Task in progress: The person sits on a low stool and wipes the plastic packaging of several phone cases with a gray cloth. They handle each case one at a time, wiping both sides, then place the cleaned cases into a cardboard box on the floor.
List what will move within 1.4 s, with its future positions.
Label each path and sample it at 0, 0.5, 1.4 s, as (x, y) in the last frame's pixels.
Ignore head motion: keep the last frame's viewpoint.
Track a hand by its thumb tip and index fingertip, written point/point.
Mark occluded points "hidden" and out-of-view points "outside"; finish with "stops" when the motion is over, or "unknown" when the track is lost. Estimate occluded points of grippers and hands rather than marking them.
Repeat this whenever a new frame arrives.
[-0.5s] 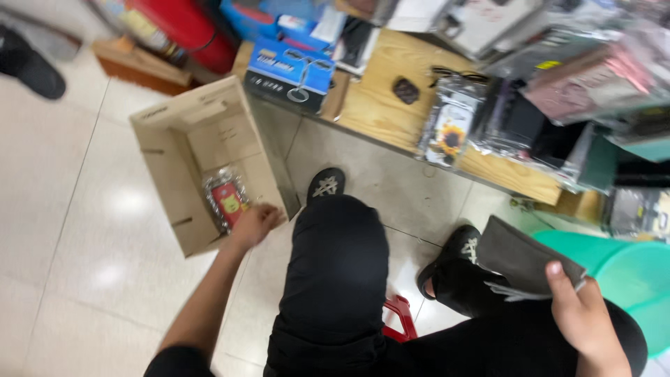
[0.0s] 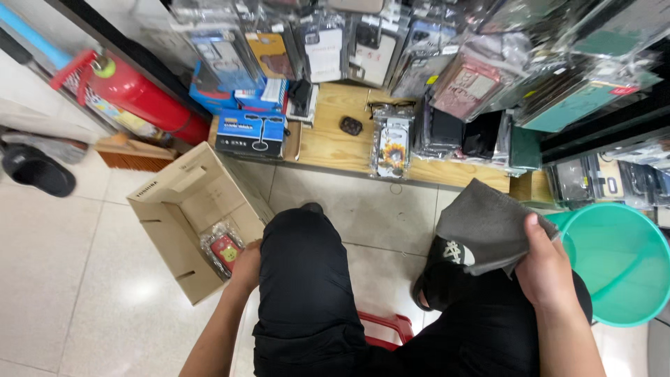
gray cloth: (488, 226) (452, 173) (487, 170)
left hand: (267, 256)/(268, 250) (443, 175)/(429, 155) (387, 171)/(369, 163)
right hand: (532, 216)/(513, 206) (473, 166)/(465, 140) (480, 151)/(495, 167)

